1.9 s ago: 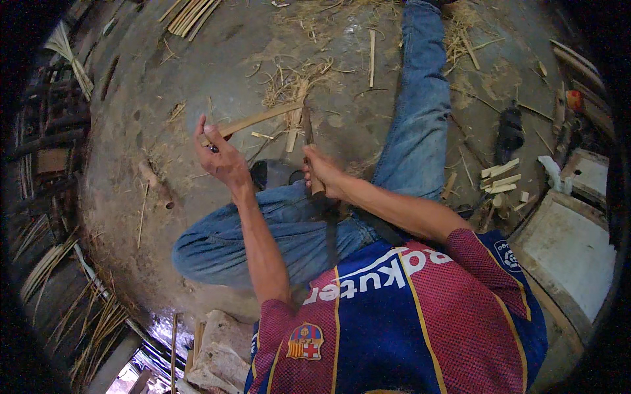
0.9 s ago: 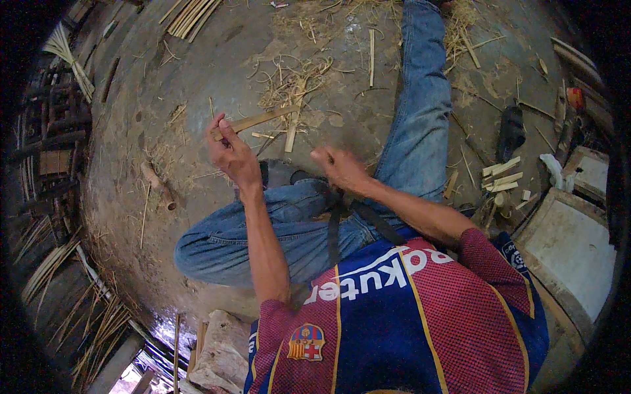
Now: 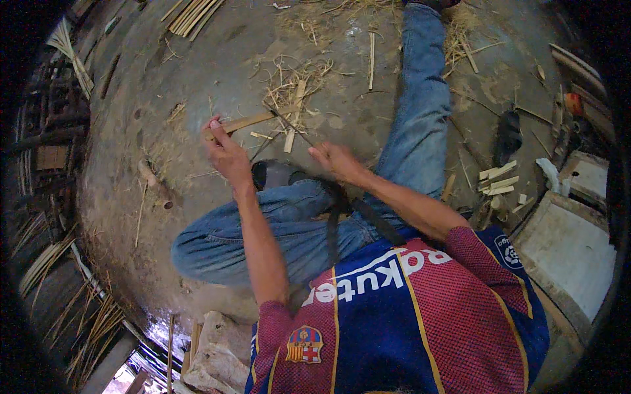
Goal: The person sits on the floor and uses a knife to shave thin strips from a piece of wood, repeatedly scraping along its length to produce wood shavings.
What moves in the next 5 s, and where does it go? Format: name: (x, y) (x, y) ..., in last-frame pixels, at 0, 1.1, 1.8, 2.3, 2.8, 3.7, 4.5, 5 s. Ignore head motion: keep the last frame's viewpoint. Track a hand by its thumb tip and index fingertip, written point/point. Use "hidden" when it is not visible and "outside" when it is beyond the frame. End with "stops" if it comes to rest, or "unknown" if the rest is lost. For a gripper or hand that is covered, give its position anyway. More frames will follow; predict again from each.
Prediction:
knife with wooden handle: (303, 136) (324, 134) (296, 84) (308, 107) (312, 133) (287, 141) (298, 140) (314, 139)
long bamboo strip with dark back: (248, 121) (244, 110) (293, 92) (243, 126) stops
left hand: (217, 123)/(221, 120) (193, 134)/(194, 131) (252, 108)/(243, 101) (214, 121)/(210, 115) (224, 126)/(221, 122) (226, 128)/(224, 130) (219, 131)/(219, 135) (220, 130)/(220, 131)
right hand: (312, 154)/(319, 156) (326, 141)/(327, 154) (296, 102)/(305, 91) (306, 123)/(317, 119) (317, 146)/(326, 145) (298, 159)/(302, 160) (305, 154)/(309, 156) (319, 151)/(323, 155)

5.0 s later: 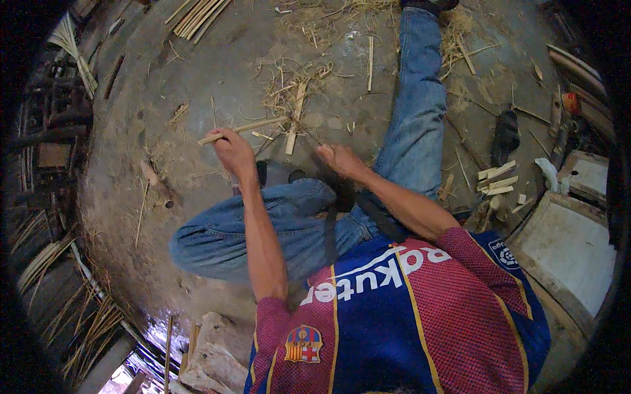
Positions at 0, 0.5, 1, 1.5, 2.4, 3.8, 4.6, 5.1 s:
knife with wooden handle: (313, 139) (306, 143) (296, 142) (313, 140) (319, 138) (316, 137) (290, 141) (309, 135)
left hand: (221, 129)/(220, 130) (225, 122)/(225, 123) (228, 119)/(228, 120) (230, 119)/(229, 118) (230, 123)/(223, 121) (223, 119)/(227, 123) (229, 122)/(226, 125) (231, 120)/(228, 124)
right hand: (317, 150)/(321, 154) (313, 151)/(319, 162) (309, 155)/(318, 158) (320, 148)/(327, 155) (322, 144)/(330, 153) (320, 148)/(323, 149) (301, 156)/(313, 161) (312, 147)/(321, 154)

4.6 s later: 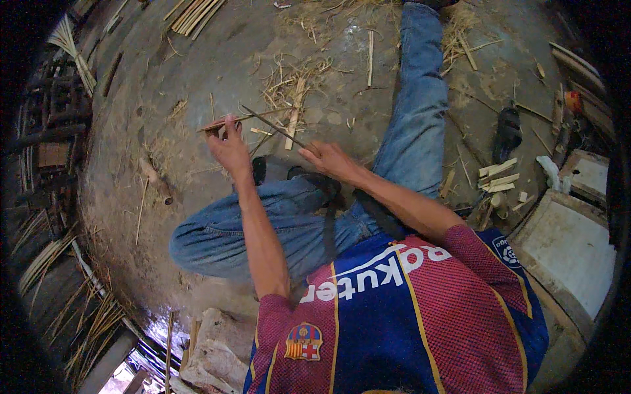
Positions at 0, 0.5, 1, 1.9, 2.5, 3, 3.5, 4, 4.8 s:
knife with wooden handle: (290, 137) (310, 130) (318, 133) (281, 46) (301, 103) (297, 133) (284, 143) (309, 133) (297, 138)
long bamboo strip with dark back: (245, 117) (246, 116) (244, 115) (294, 73) (244, 113) (245, 113) (243, 117) (241, 113) (244, 118)
left hand: (228, 117)/(225, 120) (230, 115)/(227, 119) (229, 114)/(225, 117) (274, 117)/(271, 118) (224, 112)/(226, 110) (217, 114)/(221, 118) (217, 115)/(221, 121) (214, 115)/(218, 118) (217, 119)/(219, 121)
right hand: (301, 152)/(313, 157) (312, 143)/(321, 149) (321, 143)/(327, 144) (277, 79)/(285, 74) (291, 119)/(301, 107) (304, 143)/(311, 148) (297, 156)/(302, 156) (316, 142)/(325, 146) (303, 151)/(314, 155)

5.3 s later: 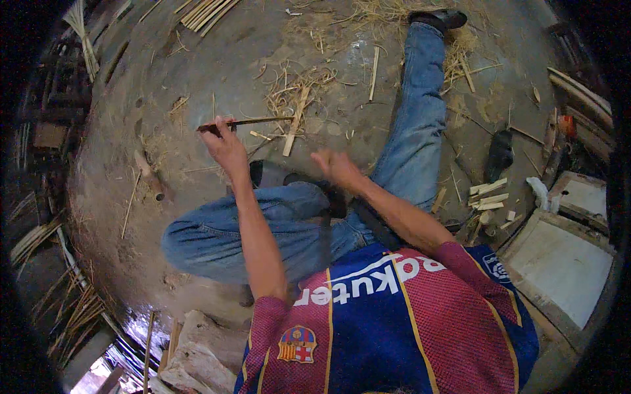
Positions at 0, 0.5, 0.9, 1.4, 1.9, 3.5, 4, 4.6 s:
knife with wooden handle: (311, 151) (320, 146) (322, 143) (302, 149) (305, 151) (312, 146) (328, 145) (326, 116)
long bamboo strip with dark back: (246, 121) (244, 128) (247, 119) (248, 119) (253, 120) (256, 120) (252, 121) (244, 135)
left hand: (220, 119)/(222, 122) (217, 124)/(211, 118) (226, 119)/(224, 111) (229, 119)/(231, 115) (230, 119)/(232, 114) (231, 121)/(230, 124) (235, 118)/(233, 121) (216, 124)/(219, 118)
right hand: (313, 157)/(320, 159) (325, 154)/(334, 168) (326, 150)/(333, 166) (302, 158)/(311, 162) (310, 157)/(317, 158) (316, 160)/(327, 163) (331, 148)/(343, 154) (325, 139)/(332, 135)

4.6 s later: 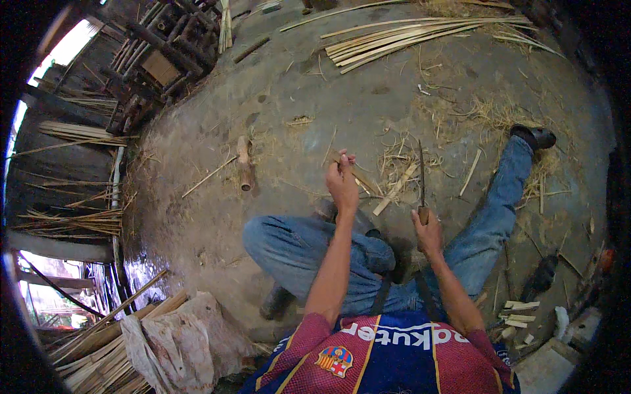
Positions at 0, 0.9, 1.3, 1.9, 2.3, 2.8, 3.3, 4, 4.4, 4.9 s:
knife with wooden handle: (423, 194) (422, 181) (418, 191) (436, 190) (487, 159) (478, 154) (480, 160) (459, 168) (476, 161) (464, 166)
long bamboo strip with dark back: (360, 177) (397, 170) (417, 173) (427, 188) (423, 189) (428, 197) (426, 183) (415, 180) (421, 184) (419, 193)
left hand: (343, 157)/(345, 153) (400, 178)/(406, 181) (414, 196)/(410, 202) (417, 204)/(414, 208) (418, 204)/(424, 211) (425, 208)/(430, 211) (421, 199)/(426, 204) (415, 191)/(415, 197) (422, 197)/(420, 201) (414, 205)/(411, 209)
right hand: (414, 212)/(420, 212) (426, 197)/(434, 199) (432, 200)/(437, 196) (447, 199)/(451, 194) (484, 172)/(489, 173) (472, 171)/(477, 172) (473, 171)/(477, 179) (463, 182)/(466, 182) (473, 172)/(478, 172) (466, 182)/(472, 179)

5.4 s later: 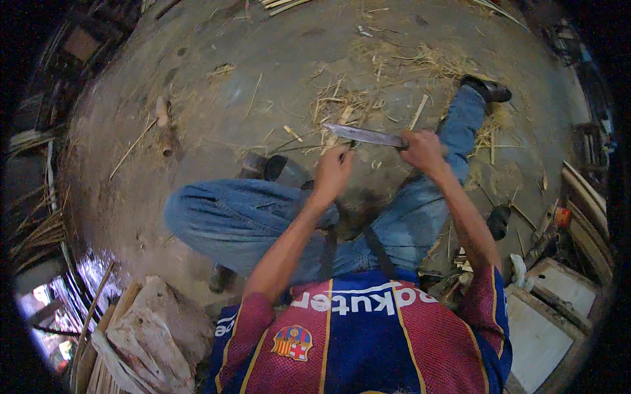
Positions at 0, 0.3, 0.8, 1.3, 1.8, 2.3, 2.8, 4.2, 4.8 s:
knife with wooden handle: (385, 139) (438, 118) (356, 165) (371, 158) (365, 167) (361, 158) (355, 165) (337, 156) (344, 160)
long bamboo strip with dark back: (352, 145) (371, 142) (322, 122) (336, 128) (289, 115) (297, 112) (303, 113) (302, 121) (301, 125)
left hand: (351, 153)/(349, 152) (369, 154)/(372, 153) (335, 140)/(339, 138) (334, 107)/(333, 103) (262, 105)/(262, 100) (278, 106)/(279, 102) (281, 104)/(281, 100) (278, 115)/(271, 107) (276, 119)/(269, 112)
right hand: (404, 149)/(405, 140) (425, 125)/(422, 131) (345, 171)/(349, 174) (358, 166)/(360, 165) (356, 176)/(366, 181) (358, 167)/(365, 160) (354, 176)/(359, 177) (338, 171)/(338, 180) (343, 172)/(346, 180)

